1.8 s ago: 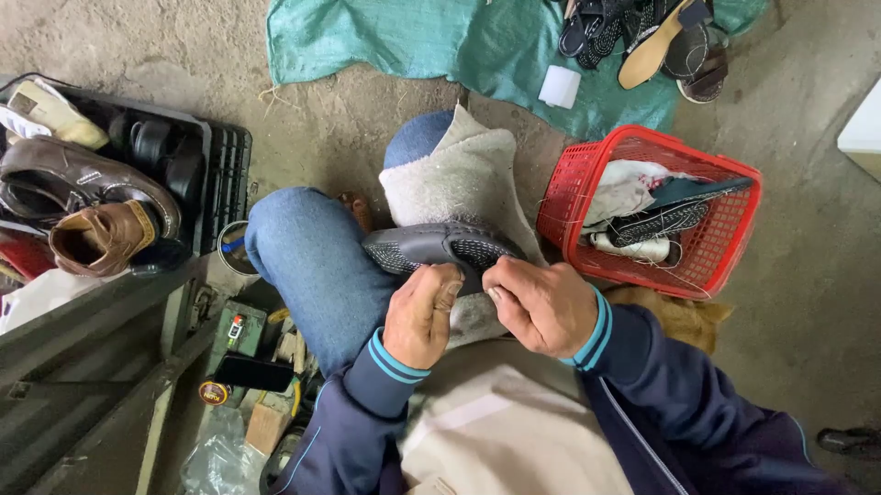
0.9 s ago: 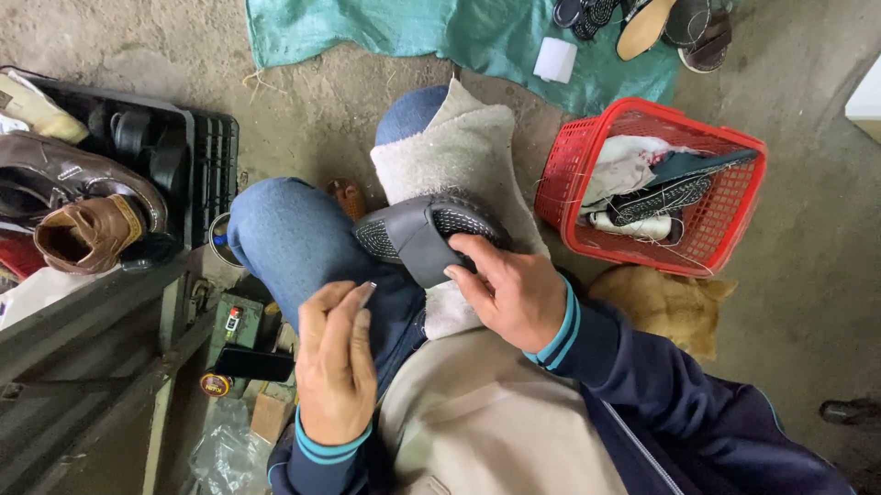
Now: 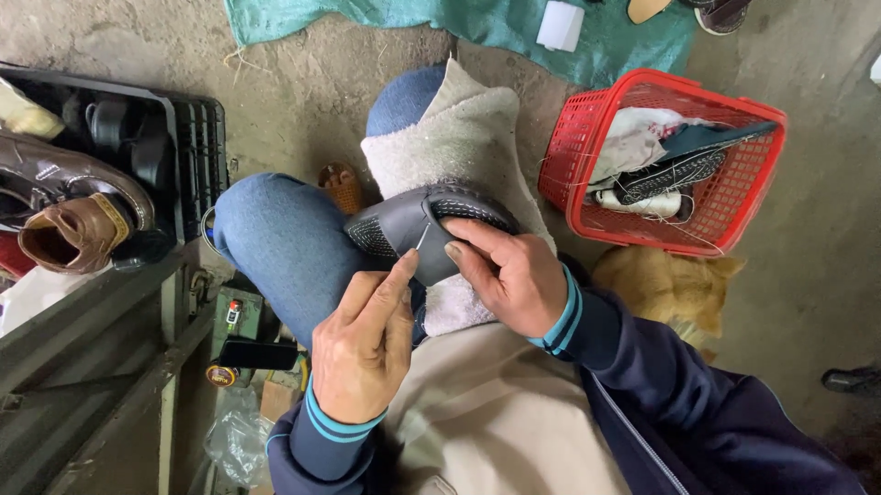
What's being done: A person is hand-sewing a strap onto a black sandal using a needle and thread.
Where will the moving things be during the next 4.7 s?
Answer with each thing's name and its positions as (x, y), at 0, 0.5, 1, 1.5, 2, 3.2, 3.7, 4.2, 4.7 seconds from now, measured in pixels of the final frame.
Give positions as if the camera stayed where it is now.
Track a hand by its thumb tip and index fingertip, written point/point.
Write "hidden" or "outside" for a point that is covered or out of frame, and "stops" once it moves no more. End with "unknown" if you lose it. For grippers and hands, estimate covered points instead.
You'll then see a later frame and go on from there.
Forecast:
left hand: (397, 297)/(412, 257) (392, 288)/(410, 245) (398, 285)/(423, 221) (372, 272)/(399, 236) (400, 248)/(413, 214) (400, 257)/(401, 253) (412, 243)/(405, 250) (413, 236)/(408, 251) (410, 242)/(412, 250)
right hand: (452, 253)/(444, 226) (445, 258)/(439, 227) (446, 264)/(433, 233) (478, 247)/(468, 236) (471, 254)/(451, 250) (465, 218)/(448, 205) (468, 218)/(449, 206) (464, 214)/(454, 192) (457, 210)/(438, 180)

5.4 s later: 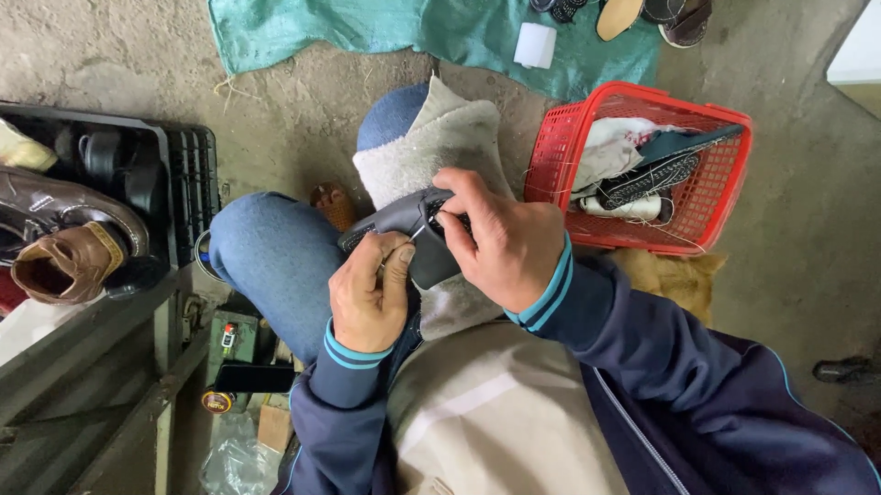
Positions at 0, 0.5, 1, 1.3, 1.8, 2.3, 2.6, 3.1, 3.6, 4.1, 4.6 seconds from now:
black slide sandal: (417, 231) (415, 235) (428, 233) (441, 229) (439, 234) (437, 232) stops
sewing awl needle: (412, 238) (410, 241) (406, 249) (402, 253) (351, 287) (325, 284) (387, 298) (375, 273) (410, 273) (411, 260) (412, 270)
left hand: (405, 245)/(408, 247) (406, 248)/(407, 250) (419, 248)/(405, 256) (425, 246)/(390, 272) (389, 271)/(335, 310) (355, 257)/(352, 257) (402, 260)/(399, 260) (401, 241)/(404, 249) (384, 241)/(405, 245) (413, 229)/(410, 221) (291, 400)/(291, 395)
right hand: (442, 209)/(437, 192) (449, 219)/(419, 185) (458, 224)/(426, 205) (464, 223)/(427, 207) (454, 219)/(436, 183) (479, 217)/(435, 188) (472, 222)/(435, 192) (469, 219)/(437, 200) (473, 219)/(437, 199) (472, 220)/(440, 203) (476, 220)/(444, 209)

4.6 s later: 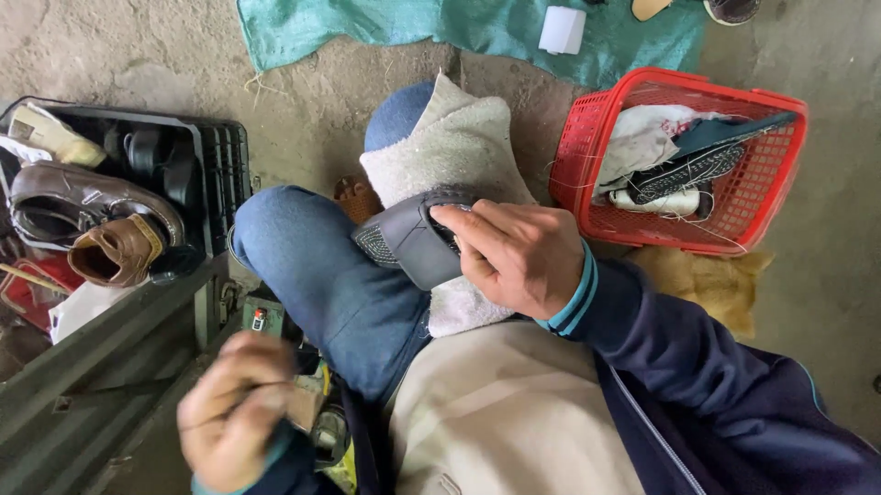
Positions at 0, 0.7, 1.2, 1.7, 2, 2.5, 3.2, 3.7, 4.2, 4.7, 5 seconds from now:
sewing awl needle: (406, 271) (408, 286) (410, 300) (429, 292) (440, 287) (435, 280) (428, 269) (433, 262) (424, 253) (415, 243) (421, 240)
black thread: hidden hidden (462, 259) (501, 265) (467, 280) hidden hidden hidden hidden hidden hidden
left hand: (283, 393)/(286, 387) (401, 248)/(404, 250) (434, 272)/(440, 262) (433, 272)/(442, 275) (446, 256)/(456, 256) (394, 297)/(399, 287) (413, 317)/(418, 281) (411, 311)/(424, 271) (413, 301)/(435, 245) (391, 272)/(406, 241) (392, 270)/(413, 245)
right hand: (470, 222)/(436, 211) (476, 243)/(464, 250) (505, 245)/(495, 263) (503, 258)/(498, 268) (500, 282)/(486, 286) (465, 294)/(441, 251) (454, 258)/(466, 259) (453, 255)/(475, 269) (452, 260)/(460, 270) (446, 253)/(439, 242) (475, 240)/(467, 247)

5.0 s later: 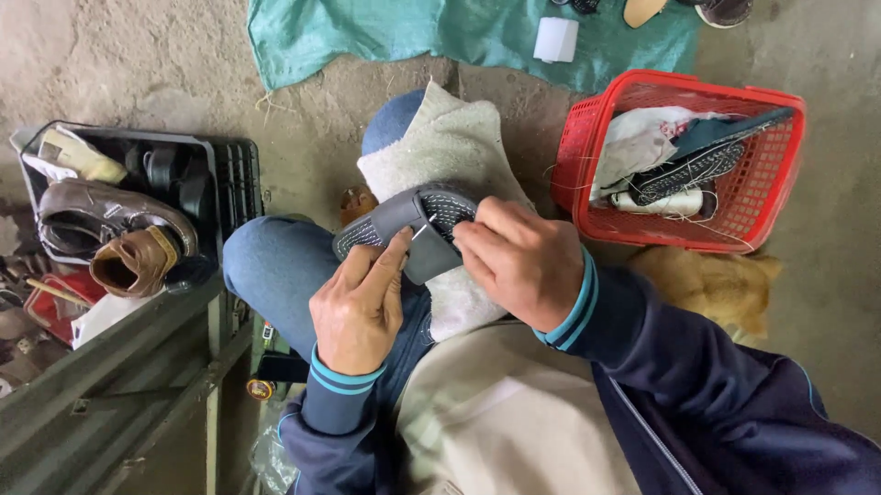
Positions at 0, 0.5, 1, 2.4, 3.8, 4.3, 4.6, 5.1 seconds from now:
black slide sandal: (416, 230) (409, 231) (410, 226) (417, 224) (431, 222) (435, 223) (436, 224) (424, 228)
sewing awl needle: (417, 234) (412, 241) (414, 237) (419, 236) (414, 251) (382, 275) (390, 277) (408, 243)
left hand: (389, 262)/(410, 238) (395, 263)/(410, 240) (397, 258)/(410, 238) (401, 256)/(415, 238) (431, 247)/(401, 274) (423, 260)/(361, 301) (417, 269)/(373, 306) (384, 277)/(398, 244)
right hand: (467, 230)/(460, 237) (448, 246)/(448, 251) (438, 214)/(431, 224) (439, 213)/(447, 202) (448, 227)/(432, 215) (447, 224)/(422, 219) (451, 220)/(410, 207) (448, 222)/(419, 189)

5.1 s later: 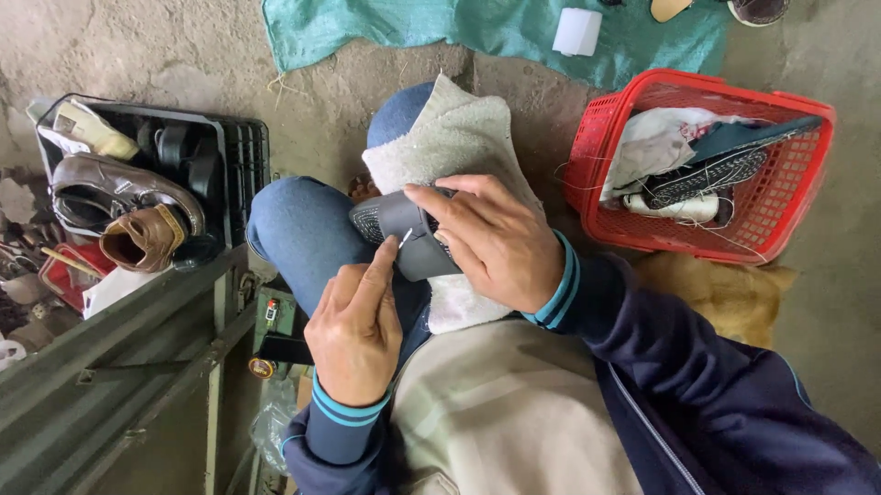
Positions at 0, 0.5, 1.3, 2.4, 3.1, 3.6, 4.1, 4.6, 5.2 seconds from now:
black slide sandal: (416, 230) (416, 228) (407, 228) (405, 227) (405, 228) (412, 230) (414, 227) (415, 233) (411, 260)
sewing awl needle: (401, 242) (405, 237) (405, 239) (210, 326) (398, 265) (428, 316) (431, 296) (429, 301) (423, 337)
black thread: hidden hidden (414, 236) (413, 224) (340, 253) (449, 264) (457, 260) (457, 265) hidden
left hand: (375, 275)/(391, 243) (366, 260)/(398, 235) (365, 253)/(399, 234) (179, 300)/(79, 282) (413, 237)/(406, 221) (438, 276)/(439, 282) (440, 266)/(442, 276) (437, 273)/(436, 281) (456, 314)/(453, 317)
right hand: (441, 224)/(412, 190) (441, 224)/(415, 191) (441, 221)/(415, 182) (439, 220)/(413, 180) (484, 260)/(445, 240) (498, 266)/(465, 247) (500, 257)/(482, 264) (504, 261)/(502, 276) (479, 287)/(458, 264)

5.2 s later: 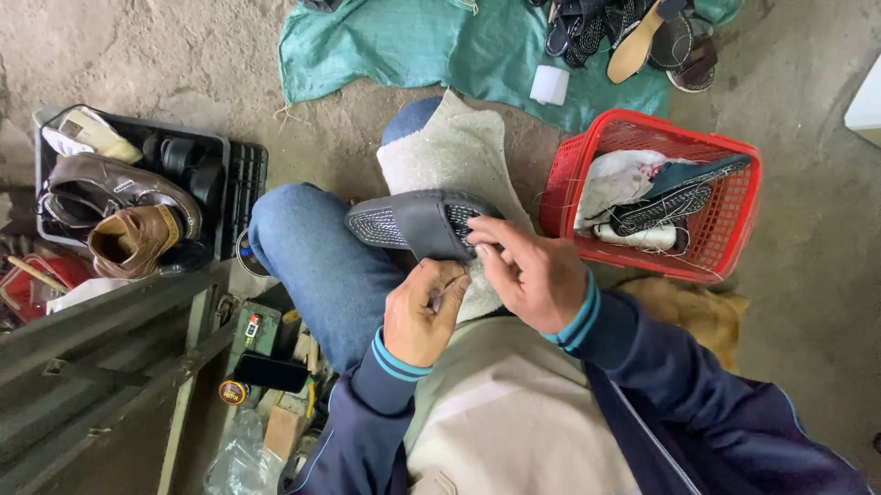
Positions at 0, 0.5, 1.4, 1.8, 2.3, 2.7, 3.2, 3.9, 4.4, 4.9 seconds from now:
black slide sandal: (427, 224) (430, 222) (509, 220) (433, 234) (445, 211) (474, 197) (464, 195) (452, 194) (448, 194) (451, 184)
black thread: hidden hidden hidden hidden hidden (528, 229) (509, 231) (536, 221) (502, 203) hidden
left hand: (465, 278)/(463, 280) (337, 376)/(337, 372) (336, 313)/(342, 308) (338, 321)/(341, 315) (456, 253)/(434, 228) (474, 223)/(455, 227) (471, 220)/(452, 222) (462, 228)/(447, 223) (436, 203)/(440, 222) (437, 207)/(439, 227)
right hand: (488, 249)/(469, 226) (477, 245)/(473, 231) (552, 256)/(556, 242) (479, 262)/(475, 242) (548, 234)/(551, 216) (535, 242)/(535, 245) (514, 248)/(522, 253) (566, 233)/(551, 234) (511, 247)/(499, 266) (501, 211)/(489, 195)

